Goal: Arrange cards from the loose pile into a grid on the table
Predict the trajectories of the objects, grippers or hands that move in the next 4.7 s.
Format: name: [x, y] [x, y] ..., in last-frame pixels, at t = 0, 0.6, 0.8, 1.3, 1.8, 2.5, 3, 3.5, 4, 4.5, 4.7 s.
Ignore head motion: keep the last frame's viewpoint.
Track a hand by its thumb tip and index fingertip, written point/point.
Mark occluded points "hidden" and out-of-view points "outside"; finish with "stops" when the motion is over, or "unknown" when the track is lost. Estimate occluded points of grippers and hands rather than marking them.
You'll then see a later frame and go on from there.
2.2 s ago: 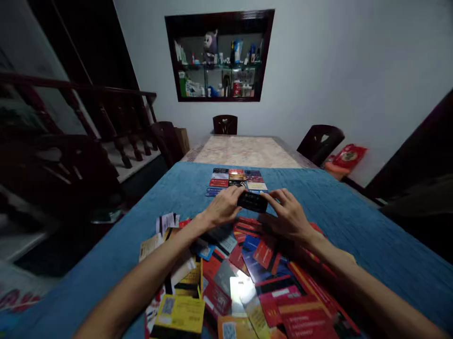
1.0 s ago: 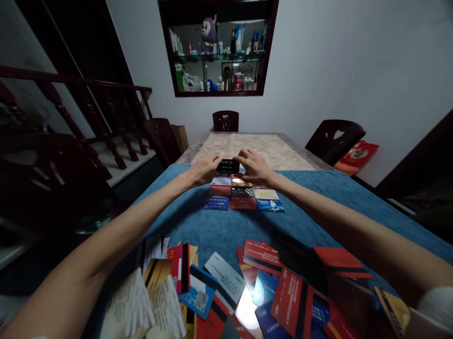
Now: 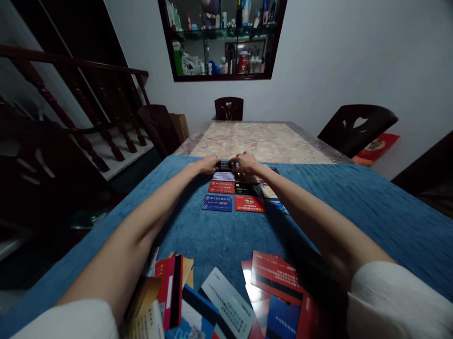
red card: outside outside outside outside outside outside outside outside [309, 335] outside [312, 330]
left hand: [216, 169]/[220, 167] [214, 170]/[219, 171] [215, 170]/[219, 170] [212, 169]/[218, 167] [208, 174]/[219, 167] [208, 207]/[227, 193] [248, 280]/[274, 262] outside outside outside outside
right hand: [233, 170]/[228, 163] [234, 170]/[227, 166] [233, 170]/[227, 166] [233, 168]/[227, 165] [239, 170]/[234, 168] [273, 200]/[262, 194] [318, 269]/[298, 255] outside/[301, 321] outside/[310, 336] outside outside/[331, 327]

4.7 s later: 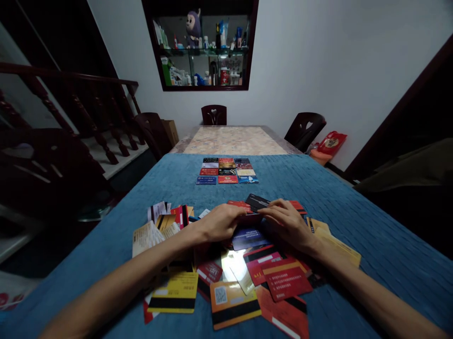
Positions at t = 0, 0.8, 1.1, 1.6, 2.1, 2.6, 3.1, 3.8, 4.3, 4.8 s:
red card: [251, 218] [248, 217] [248, 215] [247, 214] [244, 211] [241, 204] [225, 188] [208, 173] stops
left hand: [237, 222]/[248, 225] [237, 221]/[253, 218] [234, 217]/[250, 212] [231, 217]/[247, 210] [231, 215]/[245, 209] [228, 207]/[241, 197] [214, 195]/[223, 185] [200, 179]/[207, 171] [200, 174]/[204, 172] [201, 175]/[205, 174]
right hand: [267, 217]/[256, 212] [265, 217]/[254, 212] [260, 218]/[253, 209] [256, 216]/[252, 206] [258, 213]/[251, 204] [254, 207]/[248, 196] [237, 193]/[231, 181] [218, 178]/[215, 170] [215, 174]/[214, 171] [215, 175]/[215, 173]

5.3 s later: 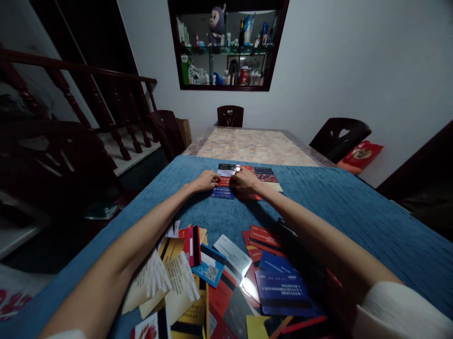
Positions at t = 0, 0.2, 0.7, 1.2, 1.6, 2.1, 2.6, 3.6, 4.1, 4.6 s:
dark blue card: [279, 264] [279, 264] [279, 264] [279, 264] [279, 264] [279, 264] [281, 277] [278, 273] [279, 273] [280, 265]
left hand: [217, 184]/[221, 183] [217, 183]/[221, 183] [217, 182]/[221, 182] [218, 183]/[220, 182] [222, 193]/[227, 193] [245, 236]/[253, 235] [275, 298]/[282, 287] [274, 324]/[278, 294] [272, 315]/[274, 295] [275, 290]/[271, 292]
right hand: [232, 186]/[232, 183] [233, 185]/[233, 183] [233, 185]/[233, 183] [237, 185]/[236, 184] [245, 191]/[243, 192] [274, 235]/[272, 234] [302, 297]/[290, 281] [306, 323]/[287, 292] [305, 320]/[290, 298] [310, 298]/[296, 290]

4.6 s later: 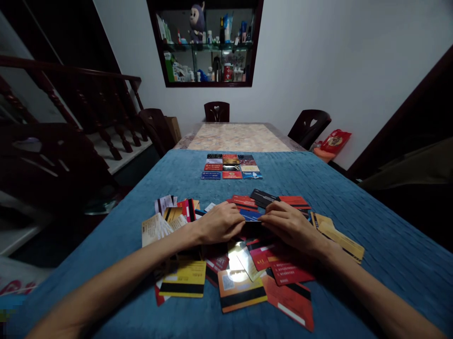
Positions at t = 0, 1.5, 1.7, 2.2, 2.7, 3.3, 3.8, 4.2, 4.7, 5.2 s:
dark blue card: [251, 216] [249, 219] [249, 218] [248, 214] [250, 209] [246, 201] [221, 180] [211, 173] stops
left hand: [244, 224]/[243, 228] [236, 219]/[249, 215] [236, 215]/[248, 213] [234, 209]/[247, 206] [234, 207]/[244, 198] [231, 208]/[240, 191] [210, 188]/[218, 173] [202, 178]/[208, 169] [203, 178]/[206, 175] [203, 179]/[206, 177]
right hand: [264, 224]/[257, 223] [266, 217]/[256, 212] [262, 220]/[253, 210] [260, 220]/[251, 204] [263, 215]/[256, 199] [254, 210]/[252, 191] [228, 190]/[228, 173] [220, 180]/[217, 168] [218, 180]/[217, 173] [219, 180]/[217, 175]

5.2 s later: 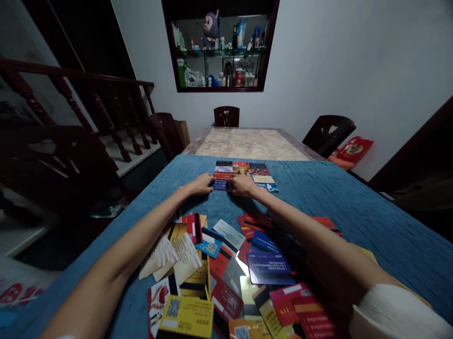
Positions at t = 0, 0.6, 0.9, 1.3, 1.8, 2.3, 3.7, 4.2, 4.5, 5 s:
black card with gold lettering: hidden hidden hidden hidden hidden hidden [218, 228] [218, 222] [218, 220] [217, 218]
left hand: [212, 189]/[214, 186] [208, 189]/[214, 185] [195, 193]/[203, 188] [182, 197]/[192, 195] [190, 209]/[200, 210] [211, 232]/[209, 235] [205, 225]/[211, 229] [206, 223]/[215, 217] stops
right hand: [229, 190]/[226, 185] [229, 191]/[225, 185] [218, 194]/[215, 191] [172, 267]/[164, 259] [187, 262]/[184, 247] [219, 242]/[214, 235] [230, 224]/[222, 224] [231, 221]/[222, 215] stops

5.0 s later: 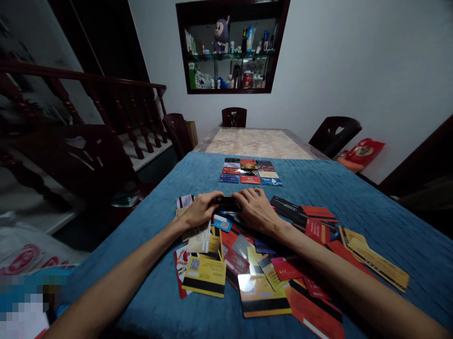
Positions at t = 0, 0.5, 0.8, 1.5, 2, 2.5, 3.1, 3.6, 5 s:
black card with gold lettering: [228, 202] [227, 200] [231, 197] [244, 178] [250, 169] stops
left hand: [217, 205]/[226, 198] [217, 202]/[223, 191] [219, 205]/[226, 190] [235, 184]/[240, 179] [242, 174]/[245, 171] [243, 174]/[246, 172] stops
right hand: [239, 208]/[232, 198] [242, 203]/[233, 193] [245, 204]/[237, 190] [255, 188]/[248, 172] [257, 175]/[254, 170] stops

